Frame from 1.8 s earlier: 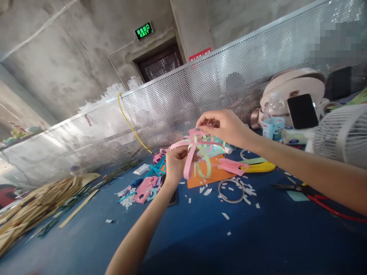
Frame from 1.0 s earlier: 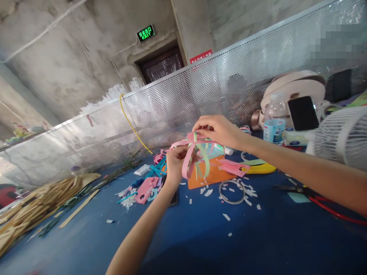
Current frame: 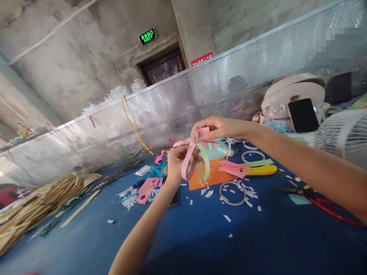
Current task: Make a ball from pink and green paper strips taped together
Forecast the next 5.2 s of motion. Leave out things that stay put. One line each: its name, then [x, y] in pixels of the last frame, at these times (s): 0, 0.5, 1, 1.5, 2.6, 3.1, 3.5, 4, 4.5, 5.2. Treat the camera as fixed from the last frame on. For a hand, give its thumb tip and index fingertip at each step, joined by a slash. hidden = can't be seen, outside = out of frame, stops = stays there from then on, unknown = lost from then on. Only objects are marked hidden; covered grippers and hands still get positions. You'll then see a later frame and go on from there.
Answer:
pink and green paper strip ball: [198, 157] [197, 154] [198, 157] [201, 157] [203, 159] [203, 159] [204, 159] [204, 160] [205, 160] [211, 162]
small pink paper piece: [202, 131] [196, 132] [189, 130] [194, 129] [195, 138] [194, 137] [194, 138] [195, 138] [196, 137] [198, 141]
left hand: [198, 151]/[197, 149] [197, 150]/[196, 150] [193, 150]/[195, 151] [197, 147]/[197, 148] [201, 151]/[198, 149] [203, 151]/[199, 151] [204, 152]/[201, 152] [201, 149]/[198, 151] [203, 151]/[200, 154] [205, 152]/[203, 162]
right hand: [201, 141]/[196, 143] [196, 131]/[194, 133] [193, 129]/[191, 130] [197, 127]/[198, 130] [198, 137]/[200, 141] [198, 134]/[199, 139] [199, 135]/[199, 140] [199, 138]/[198, 144] [196, 131]/[194, 135] [198, 137]/[197, 145]

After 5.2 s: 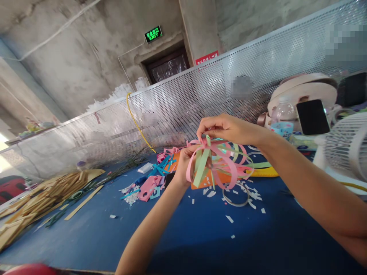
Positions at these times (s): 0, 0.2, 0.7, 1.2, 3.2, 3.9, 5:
pink and green paper strip ball: [216, 161] [215, 161] [215, 161] [207, 158] [212, 165] [212, 164] [215, 167]
small pink paper piece: [203, 139] [203, 138] [204, 128] [210, 126] [214, 131] [213, 133] [212, 140]
left hand: [210, 151]/[207, 160] [211, 154]/[206, 160] [208, 151]/[205, 159] [194, 145]/[194, 145] [199, 149]/[196, 157] [200, 151]/[200, 157] [201, 151]/[197, 154]
right hand: [204, 135]/[202, 143] [202, 135]/[203, 144] [201, 125]/[202, 132] [210, 121]/[209, 128] [213, 125]/[212, 133] [214, 130]/[212, 138] [218, 133]/[211, 143]

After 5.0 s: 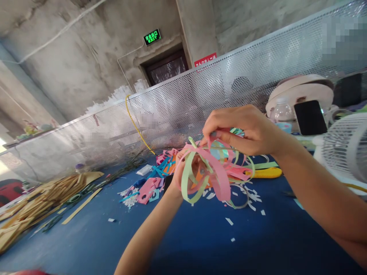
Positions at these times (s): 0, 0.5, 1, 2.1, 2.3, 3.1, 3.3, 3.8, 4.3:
pink and green paper strip ball: [213, 170] [215, 171] [212, 167] [202, 162] [202, 162] [201, 162] stops
small pink paper piece: [210, 142] [210, 131] [203, 123] [206, 122] [205, 122] hidden hidden hidden hidden
left hand: [199, 153]/[195, 156] [201, 154]/[201, 151] [198, 151]/[200, 155] [192, 148]/[191, 152] unknown
right hand: [216, 135]/[209, 145] [210, 126]/[208, 132] [208, 117]/[207, 125] [206, 118]/[205, 125] [206, 119]/[203, 124] [200, 143]/[195, 138] [202, 146]/[195, 139] [195, 139]/[196, 139] [196, 142]/[199, 145]

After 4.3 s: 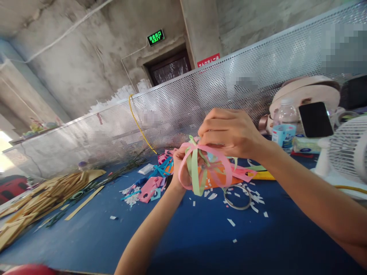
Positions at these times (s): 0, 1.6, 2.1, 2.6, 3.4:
pink and green paper strip ball: [205, 164] [201, 162] [202, 162] [194, 156] [190, 144]
right hand: [201, 141]/[203, 145] [197, 141]/[197, 138] [198, 142]/[200, 143] [194, 135]/[187, 134] [218, 115]/[204, 111]

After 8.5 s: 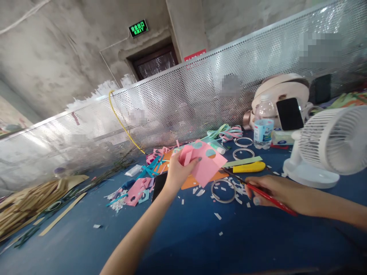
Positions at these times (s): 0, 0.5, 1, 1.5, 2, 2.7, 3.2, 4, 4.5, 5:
pink paper sheet with round holes: [204, 162] [205, 171] [211, 173] [211, 172] [221, 176] [223, 172] [232, 175] [238, 176] [233, 178] [234, 184]
red-handled scissors: hidden [261, 195] [258, 195] [256, 195] [259, 193] [255, 188] [252, 185] [273, 180] [256, 192] [255, 193]
left hand: [200, 158]/[196, 152] [205, 163]/[207, 162] [213, 165]/[215, 165] [212, 165]/[215, 164] [210, 160]/[210, 176] [222, 170]/[222, 184] [231, 175]/[225, 190] [226, 172]/[228, 185] [220, 167]/[217, 183] [221, 169]/[216, 188]

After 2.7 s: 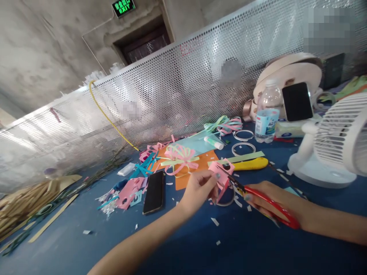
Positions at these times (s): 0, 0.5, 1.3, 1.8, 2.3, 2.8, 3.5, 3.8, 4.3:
pink paper sheet with round holes: [221, 175] [230, 178] [238, 180] [233, 187] [233, 195] stops
red-handled scissors: [258, 195] [255, 191] [282, 187] [261, 206] [260, 206] [258, 202] [257, 202] [255, 200] [261, 189]
left hand: [220, 174]/[220, 189] [230, 180]/[223, 197] [224, 176]/[226, 189] [217, 174]/[213, 193] [217, 178]/[212, 200] [218, 177]/[214, 198] [222, 179]/[215, 204] [221, 177]/[215, 204] [223, 182]/[219, 202]

